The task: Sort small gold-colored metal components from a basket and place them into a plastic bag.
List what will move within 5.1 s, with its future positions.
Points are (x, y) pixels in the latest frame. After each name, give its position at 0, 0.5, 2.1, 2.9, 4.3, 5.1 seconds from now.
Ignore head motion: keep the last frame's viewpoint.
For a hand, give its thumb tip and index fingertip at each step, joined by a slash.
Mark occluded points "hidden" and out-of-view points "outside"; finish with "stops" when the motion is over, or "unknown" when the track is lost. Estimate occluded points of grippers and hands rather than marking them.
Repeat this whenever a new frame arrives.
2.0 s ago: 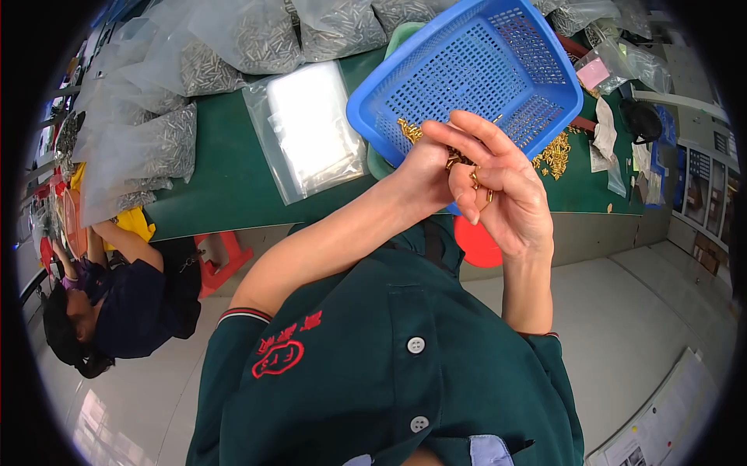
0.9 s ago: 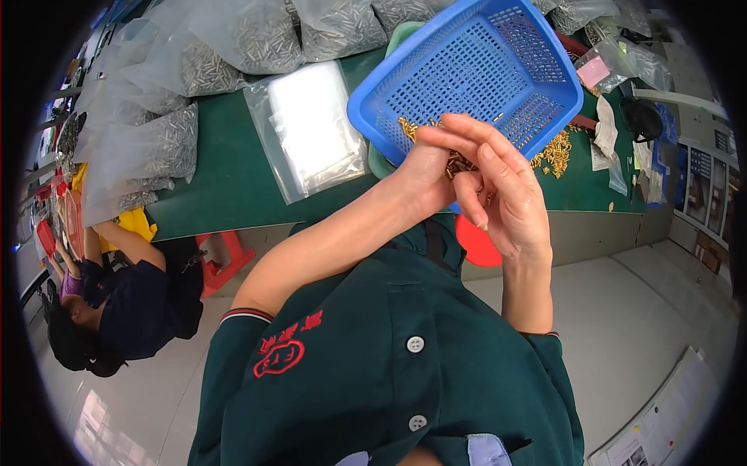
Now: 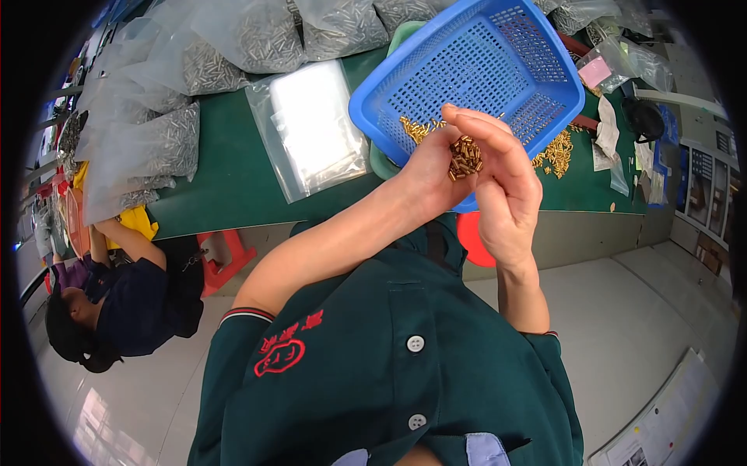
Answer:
handful of small gold metal components: (465, 157) (417, 144) (423, 159) (330, 175) (305, 182) (276, 184)
left hand: (463, 119)/(483, 130) (414, 104)/(431, 115) (411, 121)/(442, 128) (324, 134)/(340, 145) (266, 142)/(301, 169) (249, 140)/(265, 174)
right hand: (483, 184)/(459, 120) (490, 145)/(489, 131) (464, 151)/(460, 148) (426, 191)/(404, 193) (338, 161)/(320, 172) (335, 164)/(305, 166)

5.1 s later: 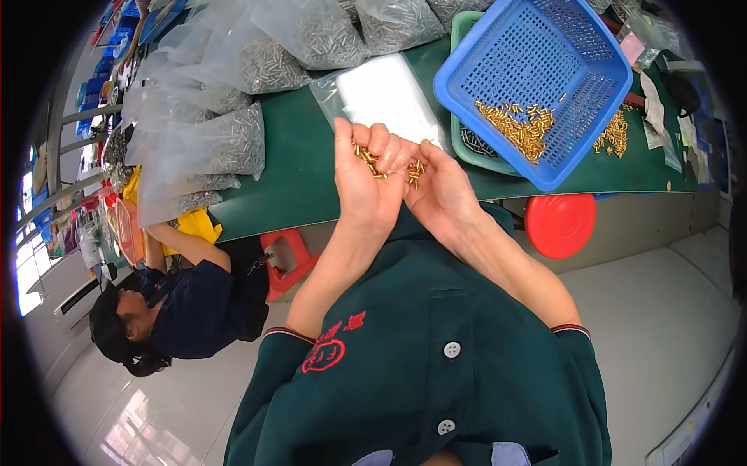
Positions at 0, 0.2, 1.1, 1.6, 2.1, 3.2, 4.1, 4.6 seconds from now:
handful of small gold metal components: (370, 161) (345, 157) (407, 197) (409, 193) (409, 189) (383, 171) (367, 150) (357, 157)
left hand: (337, 118)/(358, 151) (320, 117)/(332, 147) (380, 142)/(397, 163) (383, 138)/(405, 158) (383, 135)/(404, 149) (364, 135)/(375, 156) (363, 122)/(366, 138) (354, 129)/(358, 147)
right hand: (424, 145)/(394, 147) (429, 148)/(403, 143) (412, 174)/(376, 157) (410, 169)/(376, 156) (421, 145)/(377, 145) (446, 151)/(403, 155) (424, 156)/(417, 158) (409, 132)/(407, 137)

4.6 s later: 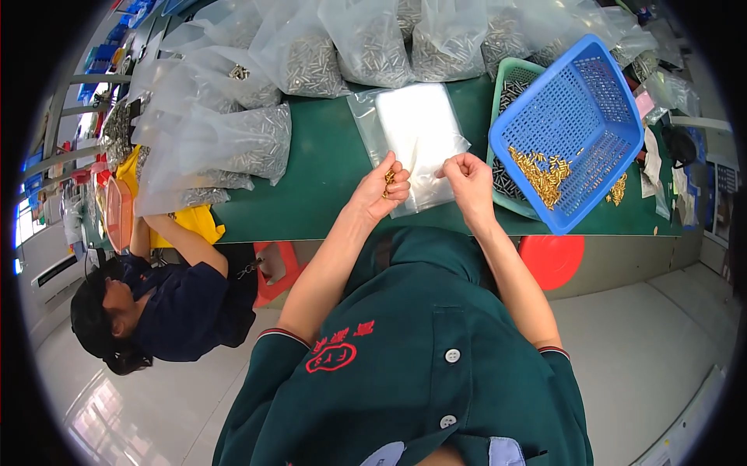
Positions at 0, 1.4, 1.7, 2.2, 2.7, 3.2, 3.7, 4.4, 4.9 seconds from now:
small clear plastic bag: (423, 163) (404, 199) (398, 205) (410, 195) (364, 156) (361, 158) (356, 147) stops
left hand: (388, 152)/(391, 171) (405, 193)/(402, 217) (424, 218)/(412, 239) (427, 214)/(416, 235) (375, 172)/(370, 190) (378, 163)/(375, 181) (380, 153)/(381, 175) (360, 147)/(377, 168) (350, 142)/(371, 163)
right hand: (445, 166)/(442, 169) (416, 231)/(412, 208) (438, 200)/(431, 200) (435, 179)/(421, 179) (395, 172)/(382, 157) (394, 158)/(386, 151) (413, 150)/(400, 139) (419, 166)/(394, 168) (422, 165)/(394, 163)

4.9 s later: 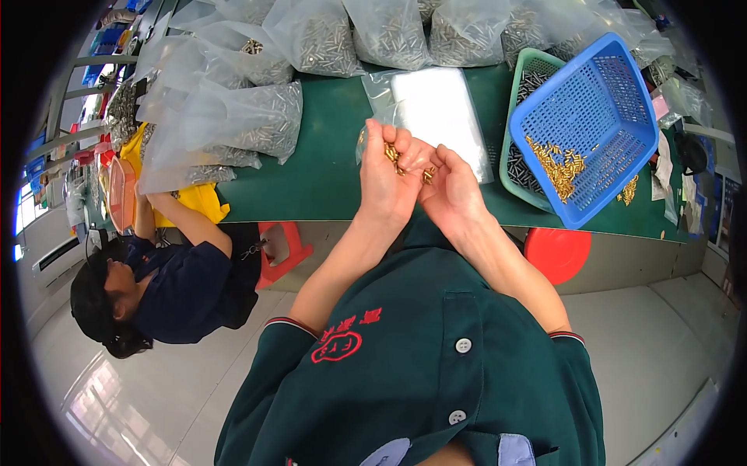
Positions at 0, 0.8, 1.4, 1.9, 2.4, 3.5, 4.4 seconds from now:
handful of small gold metal components: (393, 157) (354, 163) (345, 165) (357, 163) (387, 153) hidden (362, 167)
left hand: (366, 121)/(388, 143) (330, 124)/(341, 150) (320, 129)/(331, 152) (333, 125)/(347, 148) (356, 115)/(378, 140) (380, 126)/(401, 140) (338, 136)/(345, 152)
right hand: (438, 149)/(409, 145) (446, 143)/(428, 135) (439, 99)/(413, 107) (439, 107)/(415, 116) (431, 139)/(406, 142) (423, 147)/(379, 139) (458, 125)/(442, 120)

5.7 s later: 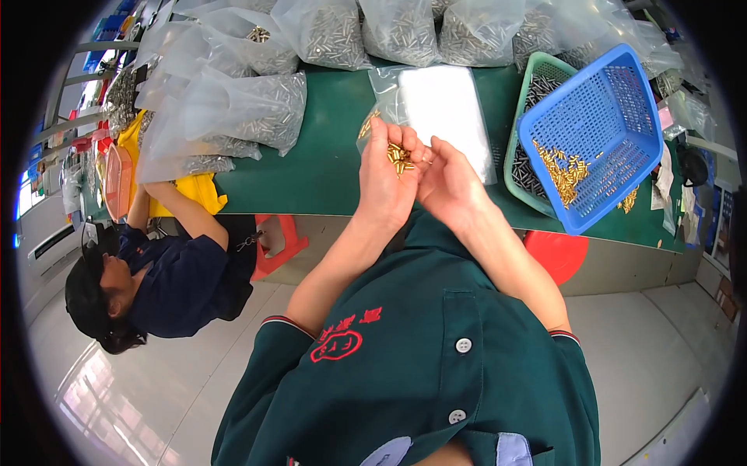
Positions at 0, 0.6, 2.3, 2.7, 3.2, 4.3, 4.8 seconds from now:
handful of small gold metal components: (399, 157) (380, 150) (368, 152) (342, 155) hidden (401, 168) (409, 174)
left hand: (368, 120)/(388, 144) (348, 109)/(369, 132) (365, 118)/(398, 117) (332, 125)/(361, 121) unknown
right hand: (432, 138)/(410, 145) (440, 133)/(404, 133) (452, 123)/(414, 120) (434, 80)/(416, 80) (398, 71)/(401, 99) (461, 130)/(418, 128) (449, 133)/(408, 131)

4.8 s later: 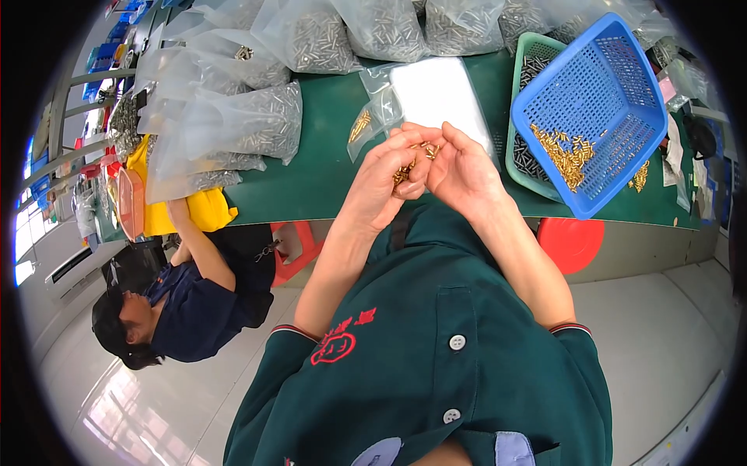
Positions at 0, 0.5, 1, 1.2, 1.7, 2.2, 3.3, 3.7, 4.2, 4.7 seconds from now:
handful of small gold metal components: (403, 171) (384, 168) (332, 173) (332, 171) (356, 164) (407, 169) (389, 164) (373, 162) (384, 165) (395, 168)
left hand: (409, 155)/(436, 141) (389, 142)/(413, 137) (334, 144)/(353, 137) (330, 145)/(349, 136) (355, 137)/(376, 132) (407, 136)/(432, 143) (388, 132)/(415, 134) (369, 131)/(394, 133) unknown
right hand: (442, 125)/(401, 127) (446, 121)/(405, 125) (420, 86)/(404, 88) (400, 77)/(393, 94) (411, 89)/(398, 106) (435, 124)/(389, 130) (439, 120)/(396, 126) (437, 113)/(403, 118) (398, 77)/(393, 99) (419, 119)/(380, 134)

